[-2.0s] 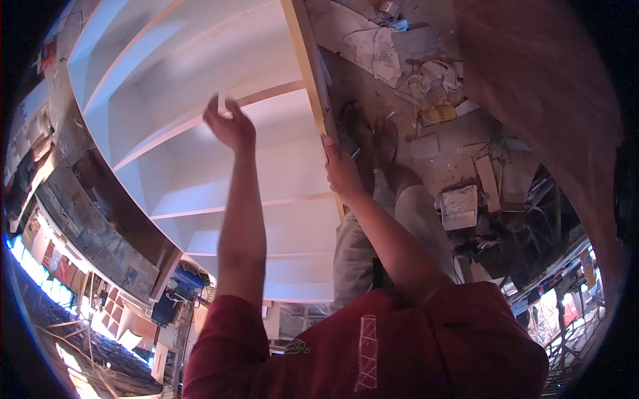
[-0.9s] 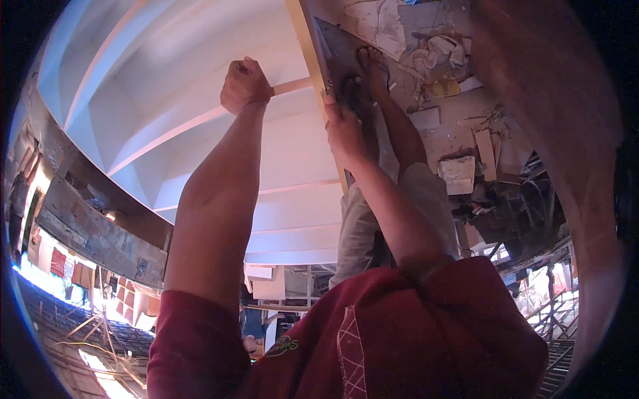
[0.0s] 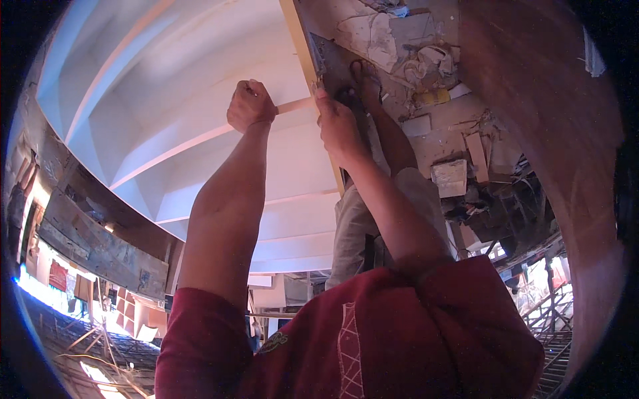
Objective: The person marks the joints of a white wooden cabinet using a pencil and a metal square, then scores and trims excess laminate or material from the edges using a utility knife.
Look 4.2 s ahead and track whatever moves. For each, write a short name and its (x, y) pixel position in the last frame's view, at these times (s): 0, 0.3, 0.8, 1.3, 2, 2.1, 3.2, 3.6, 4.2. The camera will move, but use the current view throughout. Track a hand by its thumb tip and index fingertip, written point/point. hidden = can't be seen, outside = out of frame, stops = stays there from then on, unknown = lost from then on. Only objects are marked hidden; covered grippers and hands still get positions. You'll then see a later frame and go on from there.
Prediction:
red and black utility knife held with a flat metal square: (321, 82) (318, 71) (310, 49) (311, 32) (307, 20) (304, 20) outside outside outside
left hand: (252, 81)/(253, 93) (252, 84)/(253, 94) (251, 85)/(252, 91) (255, 83)/(255, 91) (209, 36)/(188, 43) outside outside outside outside
right hand: (317, 84)/(319, 110) (313, 72)/(314, 102) (303, 47)/(303, 78) (298, 26)/(303, 58) (295, 19)/(302, 44) (293, 19)/(292, 46) outside/(302, 4) outside outside

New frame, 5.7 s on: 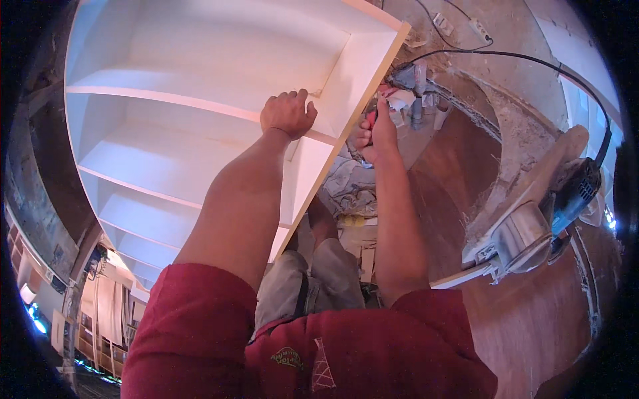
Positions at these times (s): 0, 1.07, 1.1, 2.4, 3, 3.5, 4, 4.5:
red and black utility knife held with a flat metal square: (371, 115) (392, 83) (391, 87) (405, 60) (410, 50) (411, 48) stops
right hand: (386, 97)/(370, 116) (402, 70)/(390, 88) (402, 70)/(390, 88) (411, 44)/(399, 59) (417, 38)/(405, 54) (417, 36)/(404, 48) (419, 27)/(406, 41) (420, 31)/(408, 45)

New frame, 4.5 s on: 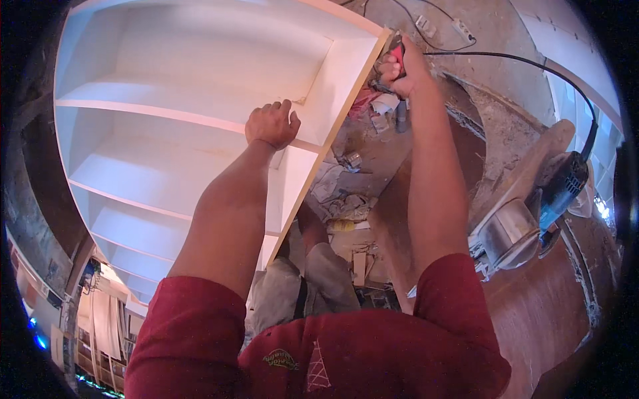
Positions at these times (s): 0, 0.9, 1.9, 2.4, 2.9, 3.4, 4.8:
red and black utility knife held with a flat metal square: (397, 53) (398, 29) (392, 21) (410, 33) (382, 85) (317, 205) (268, 320)
left hand: (292, 116)/(285, 111) (292, 112)/(285, 109) (292, 113)/(285, 109) (297, 108)/(287, 103) (298, 106)/(290, 98) (297, 203)/(283, 189) (273, 293)/(265, 287)
right hand: (403, 36)/(390, 51) (406, 14)/(396, 24) (395, 13)/(398, 22) (396, 13)/(393, 14) unknown

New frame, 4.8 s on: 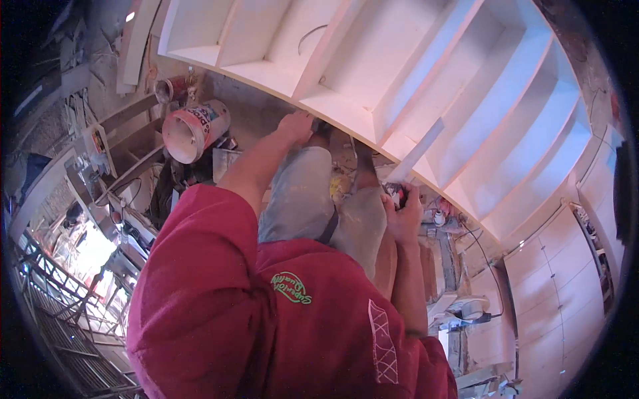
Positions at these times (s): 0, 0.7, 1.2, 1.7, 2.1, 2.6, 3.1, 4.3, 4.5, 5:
red and black utility knife held with a flat metal square: (397, 192) (396, 251) (347, 210) (318, 187) (327, 161) (280, 168) (306, 87) (322, 45) (318, 44) (327, 34)
left hand: (308, 132)/(309, 117) (345, 146)/(352, 133) (315, 158)/(314, 164) (251, 121)/(256, 124) (229, 97)/(224, 102) (210, 58)/(209, 59) outside outside stops
right hand: (384, 196)/(403, 185) (389, 249)/(401, 246) (332, 212)/(350, 203) (306, 197)/(329, 177) (312, 157)/(333, 154) (257, 156)/(279, 146) (293, 92)/(320, 84) (320, 37)/(323, 52) (319, 35)/(320, 49) (326, 25)/(321, 36)

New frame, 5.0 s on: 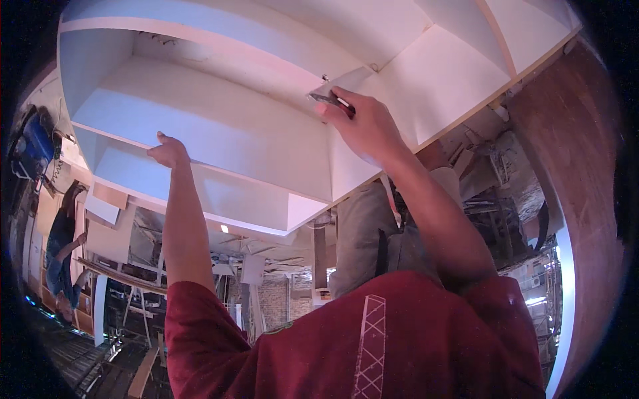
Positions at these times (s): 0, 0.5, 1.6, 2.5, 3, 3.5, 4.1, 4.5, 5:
red and black utility knife held with a flat metal square: (334, 101) (322, 87) (284, 68) (306, 82) (315, 87) (280, 58) (260, 49) (251, 55) (222, 36)
right hand: (321, 108)/(334, 103) (309, 98)/(324, 90) (269, 75)/(290, 75) (291, 88)/(306, 85) (294, 88)/(303, 81) (266, 70)/(284, 76) (247, 54)/(265, 68) (228, 59)/(254, 66) (209, 44)/(241, 57)

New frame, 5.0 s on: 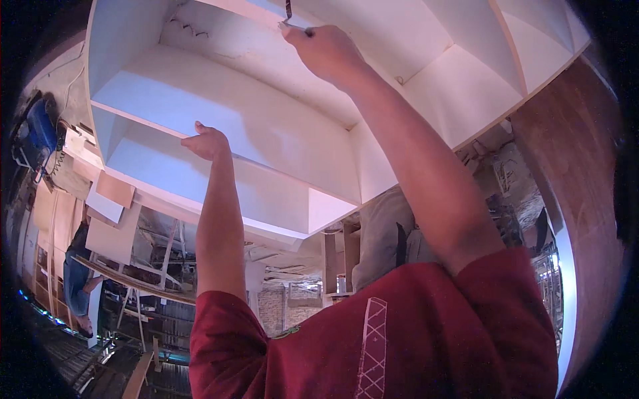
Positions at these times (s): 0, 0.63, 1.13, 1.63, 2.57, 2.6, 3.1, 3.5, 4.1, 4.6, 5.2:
red and black utility knife held with a flat metal square: (298, 30) (272, 27) (292, 23) (298, 36) (264, 19) (262, 17) (247, 4) outside outside (222, 5) outside
right hand: (288, 34)/(310, 54) (260, 28)/(287, 51) (276, 26)/(296, 48) (281, 39)/(298, 49) (242, 21)/(271, 40) (238, 17)/(267, 35) (226, 9)/(259, 28) (212, 5)/(236, 19) outside/(229, 9) (216, 8)/(249, 17) outside

